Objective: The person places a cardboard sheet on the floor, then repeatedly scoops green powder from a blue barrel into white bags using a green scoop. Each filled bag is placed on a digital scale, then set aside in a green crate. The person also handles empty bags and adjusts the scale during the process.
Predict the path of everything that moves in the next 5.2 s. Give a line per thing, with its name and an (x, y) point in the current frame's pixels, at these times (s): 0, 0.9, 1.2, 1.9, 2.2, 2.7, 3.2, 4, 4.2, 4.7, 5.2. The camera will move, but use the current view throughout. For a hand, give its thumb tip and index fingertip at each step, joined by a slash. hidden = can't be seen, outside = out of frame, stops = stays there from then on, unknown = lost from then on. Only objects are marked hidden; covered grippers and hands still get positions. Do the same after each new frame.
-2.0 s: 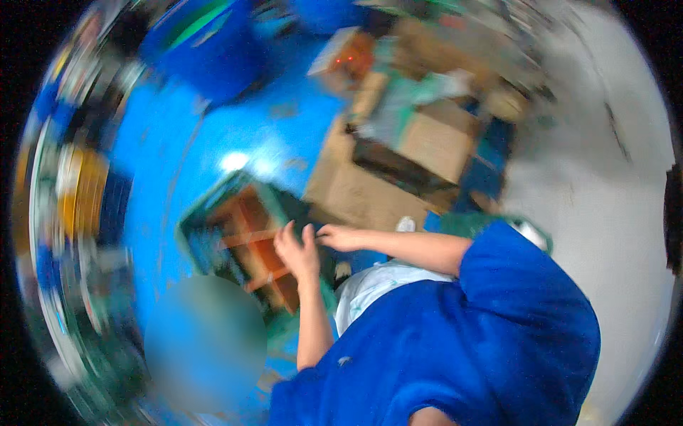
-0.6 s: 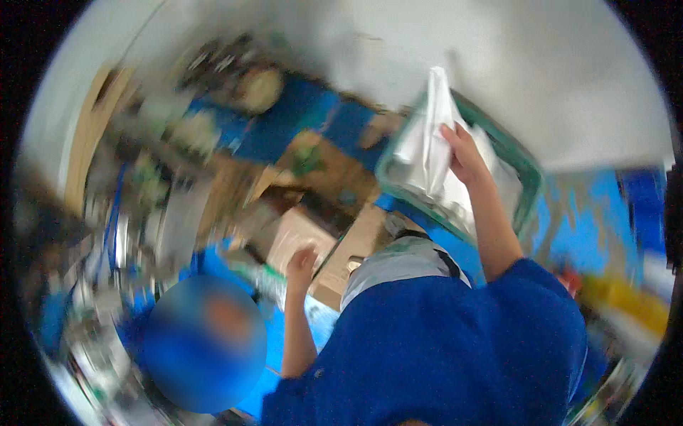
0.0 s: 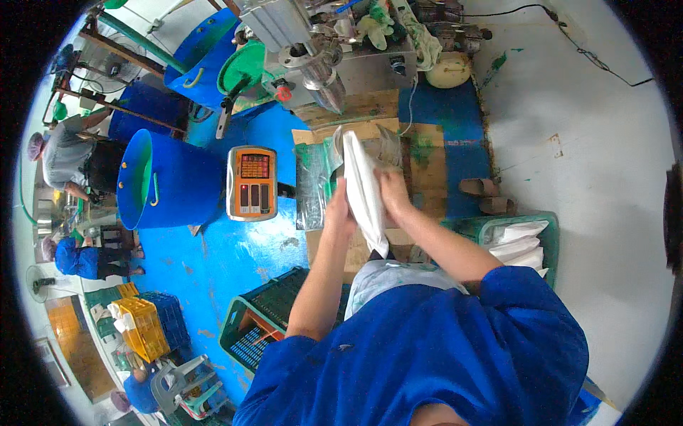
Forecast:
green crate with orange dividers: (256, 335) (256, 335) (256, 335) (256, 335) (256, 335) (256, 335) (256, 335) (288, 351) (284, 348) (263, 354) (263, 354)
white bag: (364, 194) (358, 152) (356, 154) (364, 157) (361, 153) (367, 167) stops
left hand: (340, 181)/(355, 180) (362, 166)/(363, 160) (363, 185)/(372, 168) (322, 154)/(328, 155) (315, 152)/(324, 154) (298, 182)/(306, 181) (352, 294)/(345, 291) (323, 323)/(309, 316) (320, 314)/(296, 309) (320, 259)/(305, 250) (328, 277)/(315, 271)
right hand: (378, 168)/(373, 178) (388, 140)/(395, 147) (374, 148)/(382, 138) (400, 129)/(393, 138) (400, 124)/(389, 133) (402, 138)/(393, 145) (446, 212)/(448, 216) (440, 246)/(444, 244) (438, 248)/(443, 245) (355, 246)/(353, 252) (391, 229)/(396, 232)

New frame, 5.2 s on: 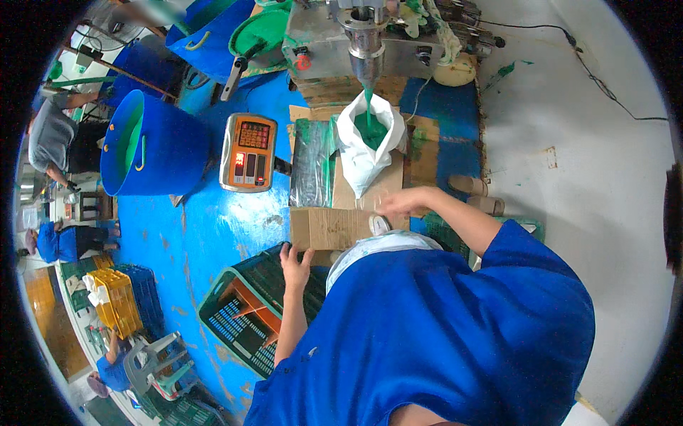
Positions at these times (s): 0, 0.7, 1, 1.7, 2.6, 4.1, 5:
green ladle with dark handle: (250, 53) (250, 53) (250, 53) (281, 43) (241, 21) (313, 103) (339, 139)
left hand: (312, 253)/(299, 245) (318, 272)/(310, 271) (304, 242)/(295, 236) (284, 61)/(290, 43) (234, 26)/(225, 29) (285, 109)/(278, 115) (314, 143)/(309, 152)
right hand: (383, 210)/(387, 214) (440, 189)/(445, 195) (356, 187)/(356, 192) (292, 153)/(298, 158) (421, 228)/(418, 231) (431, 224)/(429, 226) (439, 218)/(436, 219)

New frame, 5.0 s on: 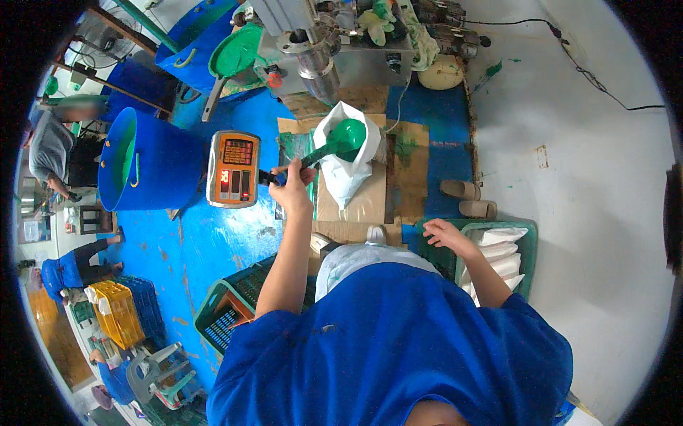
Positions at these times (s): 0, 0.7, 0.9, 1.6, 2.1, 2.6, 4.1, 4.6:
green crate with orange dividers: (228, 319) (228, 319) (228, 319) (228, 319) (228, 319) (228, 319) (260, 339) (254, 351)
white bag: (346, 151) (346, 151) (346, 151) (381, 157) (342, 236) (283, 396) (248, 376) (248, 376)
green ladle with dark handle: (318, 154) (207, 113) (215, 67) (229, 71) (239, 74) stops
left hand: (296, 159)/(291, 168) (188, 125)/(189, 131) (216, 73)/(206, 71) (385, 173)/(381, 171) (324, 242)/(327, 239) (324, 417)/(311, 411) (353, 380)/(358, 381) (337, 399)/(339, 396)
right hand: (427, 226)/(426, 227) (431, 214)/(429, 216) (437, 190)/(435, 194) (385, 116)/(389, 124) (366, 177)/(369, 172) (274, 389)/(269, 378) (272, 293)/(260, 274) (249, 319)/(236, 301)

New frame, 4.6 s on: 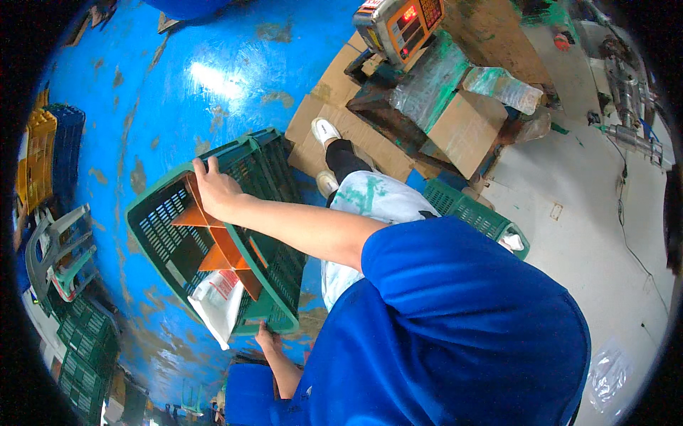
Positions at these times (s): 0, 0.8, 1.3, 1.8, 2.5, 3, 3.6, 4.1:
green crate with orange dividers: (211, 250) (233, 209) (294, 149) stops
white bag: hidden hidden (490, 264) (472, 242) (479, 96) (479, 81) (514, 79) (531, 82)
left hand: (264, 322)/(264, 319) (267, 290)/(269, 288) (218, 126)/(216, 131) (388, 95)/(382, 89) (445, 60)/(436, 69) (444, 38)/(430, 36) (472, 66)/(478, 66) (376, 75)/(381, 74)
right hand: (214, 197)/(204, 164) (250, 141)/(267, 101) (488, 186)/(488, 188) (484, 227)/(476, 229) (479, 74)/(463, 88) (486, 78)/(478, 93) (503, 73)/(485, 71) (511, 62)/(500, 63)

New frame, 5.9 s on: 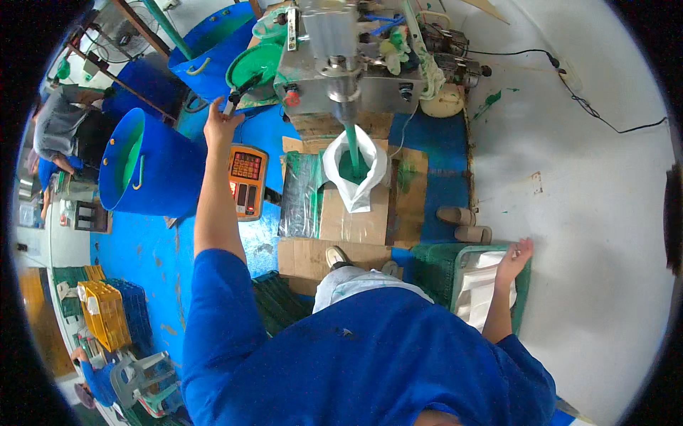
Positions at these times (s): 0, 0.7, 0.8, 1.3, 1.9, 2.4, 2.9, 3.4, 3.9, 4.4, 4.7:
white bag: (354, 167) (354, 167) (354, 167) (354, 167) (354, 167) (354, 167) (354, 167) (354, 167) (374, 178) (356, 214) (333, 269)
green ladle with dark handle: (245, 85) (233, 48) (226, 50) (239, 73) (258, 108) (346, 172) (320, 181) (215, 108) (265, 93) stops
left hand: (241, 120)/(224, 105) (228, 53)/(224, 51) (227, 53)/(222, 51) (197, 64)/(203, 72) (231, 115)/(233, 118) (348, 177)/(342, 178) (287, 191)/(288, 199) (188, 125)/(191, 129) (345, 205)/(344, 207) (353, 227)/(350, 230) (316, 266)/(316, 265)
right hand: (515, 247)/(528, 241) (476, 283)/(488, 270) (476, 283)/(487, 270) (474, 287)/(486, 274) (468, 265)/(482, 249) (484, 249)/(496, 234) (474, 233)/(482, 214) (450, 214)/(453, 203) (393, 143)/(404, 142) (391, 175)/(395, 168) (348, 197)/(352, 193)

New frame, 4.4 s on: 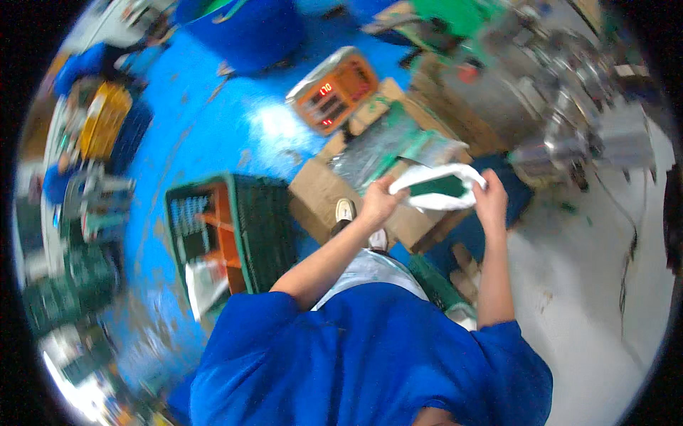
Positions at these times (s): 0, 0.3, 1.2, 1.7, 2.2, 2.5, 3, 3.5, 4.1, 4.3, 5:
white bag: (438, 187) (390, 214) (220, 236) (216, 190) hidden hidden hidden hidden hidden hidden hidden
white bag: hidden hidden hidden hidden (435, 321) (471, 310) (389, 161) (424, 146) (427, 137) (432, 137) (432, 86)
left hand: (410, 191)/(404, 190) (366, 196)/(363, 193) (207, 260)/(201, 266) (201, 159)/(196, 158) (377, 147)/(378, 142) (420, 204)/(418, 200) (411, 132)/(412, 140) (431, 106)/(426, 105) (437, 154)/(450, 151) (426, 142)/(425, 140) (345, 124)/(347, 121)
right hand: (475, 185)/(482, 183) (443, 168)/(449, 169) (212, 195)/(209, 184) (359, 167)/(362, 171) (448, 311)/(441, 319) (479, 306)/(482, 302) (437, 162)/(425, 168) (473, 162)/(464, 171) (478, 149)/(472, 151) (485, 150)/(476, 149) (488, 267)/(489, 279)

